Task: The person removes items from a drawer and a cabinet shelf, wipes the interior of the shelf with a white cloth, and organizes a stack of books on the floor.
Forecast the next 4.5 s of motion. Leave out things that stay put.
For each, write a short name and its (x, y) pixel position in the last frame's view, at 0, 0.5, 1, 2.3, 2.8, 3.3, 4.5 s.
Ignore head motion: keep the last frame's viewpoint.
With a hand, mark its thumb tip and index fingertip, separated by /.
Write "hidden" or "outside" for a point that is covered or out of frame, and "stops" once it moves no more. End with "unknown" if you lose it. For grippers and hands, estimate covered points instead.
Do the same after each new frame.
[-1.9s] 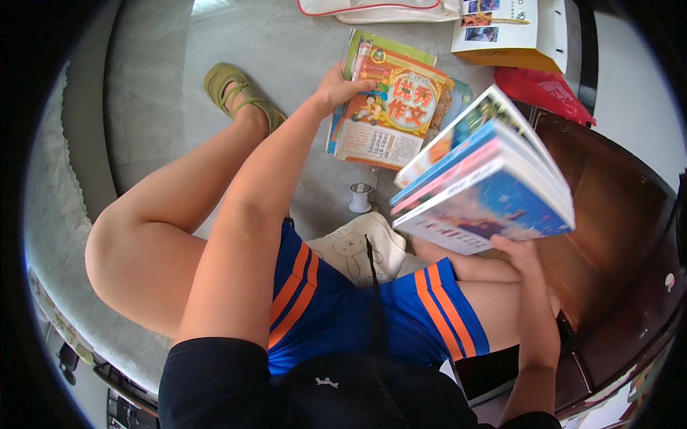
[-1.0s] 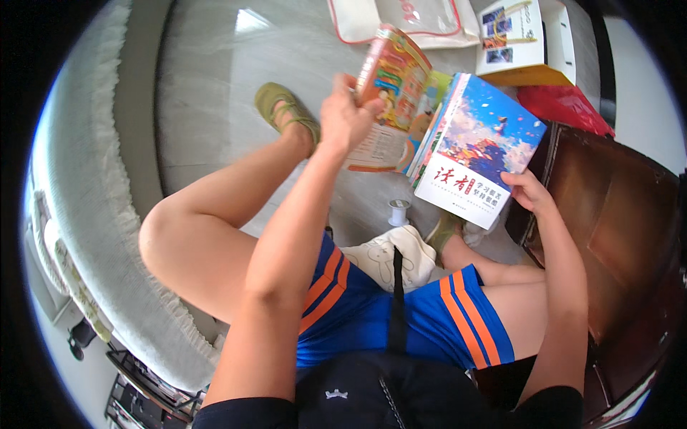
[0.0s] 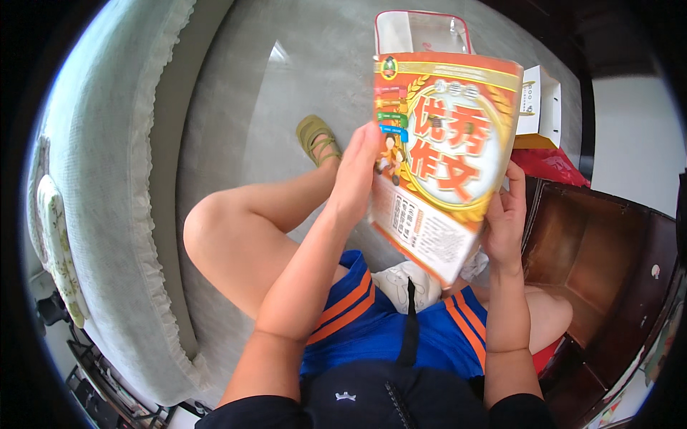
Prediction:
orange Chinese composition book: (442, 161) (379, 164) (417, 158) (416, 159) (397, 163) (400, 164) (381, 167)
left hand: (379, 126)/(396, 121) (348, 123)/(384, 120) (386, 115)/(386, 121) (381, 114)/(393, 122) unknown
right hand: (489, 186)/(491, 152) (468, 171)/(466, 141) (473, 165)/(465, 136) (451, 166)/(440, 144) (465, 168)/(464, 161) (510, 157)/(505, 159) (479, 204)/(484, 158)

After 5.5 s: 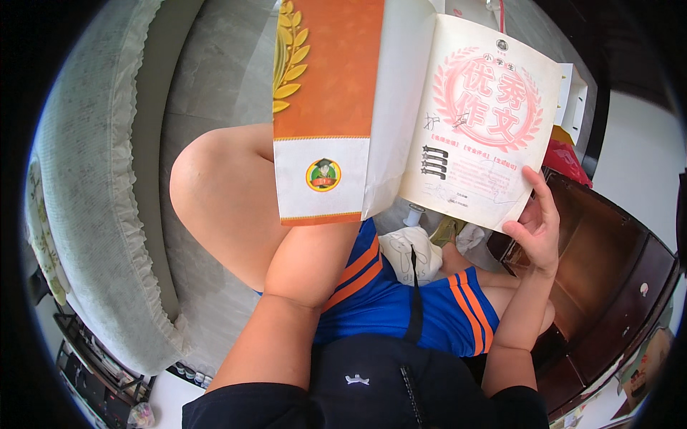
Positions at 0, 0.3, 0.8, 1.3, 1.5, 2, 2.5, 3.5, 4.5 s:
orange Chinese composition book: (424, 116) (469, 116) (424, 74) (322, 35) (320, 41) stops
stack of books with blue-and-white top cover: hidden hidden (464, 152) (464, 152) (466, 144) (469, 149) (482, 166) (428, 137) (455, 164)
white cloth: (470, 236) (470, 236) (470, 236) (470, 236) (470, 236) (470, 236) (470, 236) (462, 235) (567, 187)
right hand: (505, 220)/(523, 163) (505, 204)/(536, 142) (485, 137)/(491, 116) (477, 169)/(484, 169) (474, 158)/(478, 161) (472, 157)/(470, 156) (487, 164)/(493, 149) (448, 240)/(457, 250) (521, 184)/(520, 163)

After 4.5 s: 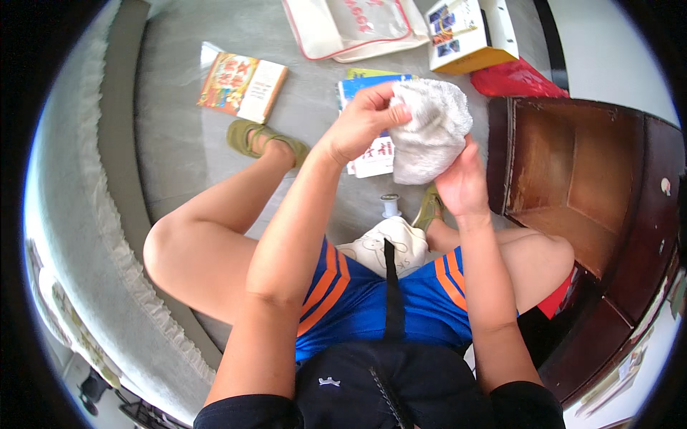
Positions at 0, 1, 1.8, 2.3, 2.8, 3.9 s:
stack of books with blue-and-white top cover: (370, 134) (370, 134) (370, 134) (370, 134) (370, 134) (384, 122)
white cloth: (429, 129) (188, 96) (337, 140) (398, 117) (402, 88) (433, 163)
left hand: (412, 109)/(422, 94) (300, 24)/(275, 9) (385, 103)/(388, 85) (379, 160)/(345, 140) (384, 161)/(351, 134) (372, 135)/(353, 141)
right hand: (455, 136)/(451, 113) outside (433, 82)/(400, 16) (390, 139)/(385, 118) (388, 107)/(385, 92) (430, 173)/(424, 169)

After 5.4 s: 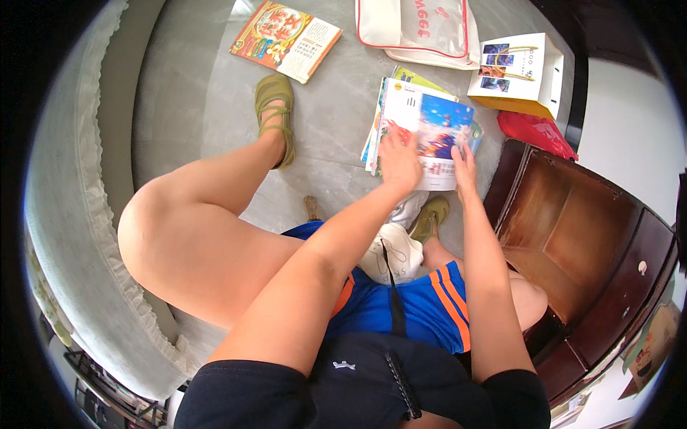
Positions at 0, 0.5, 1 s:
left hand: (412, 157)/(411, 134) (406, 137)/(376, 113) (444, 146)/(418, 127)
right hand: (452, 148)/(463, 145) (435, 137)/(455, 130) (447, 140)/(444, 139)

